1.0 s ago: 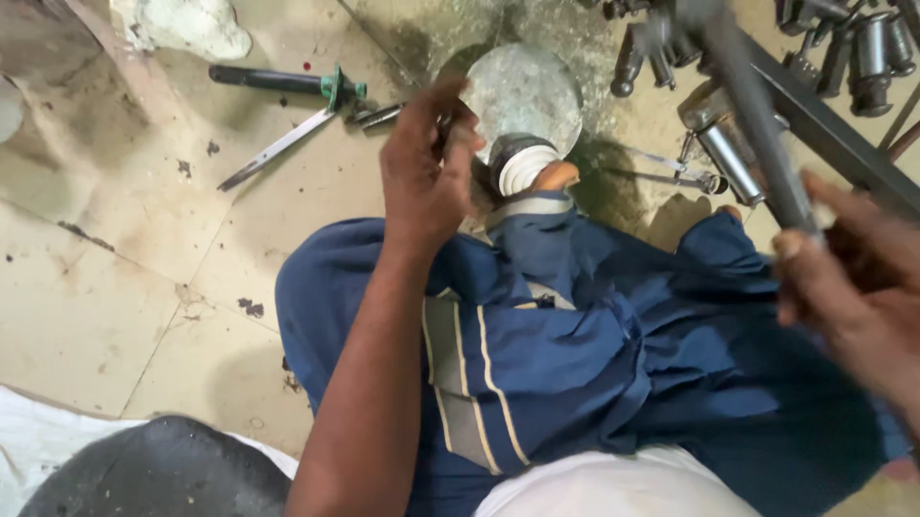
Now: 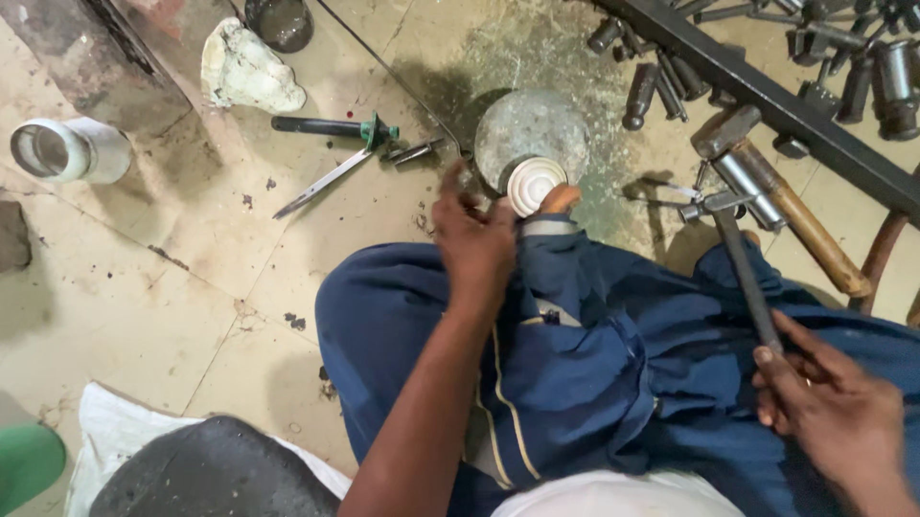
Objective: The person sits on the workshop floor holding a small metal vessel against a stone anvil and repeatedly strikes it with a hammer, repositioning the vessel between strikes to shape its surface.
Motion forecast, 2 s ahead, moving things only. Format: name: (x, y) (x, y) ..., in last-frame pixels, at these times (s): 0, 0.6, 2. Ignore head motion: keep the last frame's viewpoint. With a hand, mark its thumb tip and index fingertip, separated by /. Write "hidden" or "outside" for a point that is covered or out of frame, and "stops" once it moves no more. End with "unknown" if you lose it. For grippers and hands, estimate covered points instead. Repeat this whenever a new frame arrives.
dark-handled metal hammer: (745, 276) (709, 190) (716, 122)
small ridged metal vessel: (535, 185) (526, 178) (513, 182)
small metal punch: (476, 203) (491, 123) (498, 130)
left hand: (494, 204)/(462, 173) (514, 119)/(533, 93) (502, 140)/(503, 107)
right hand: (765, 358)/(778, 323) (745, 295)/(764, 243) (754, 246)/(778, 189)

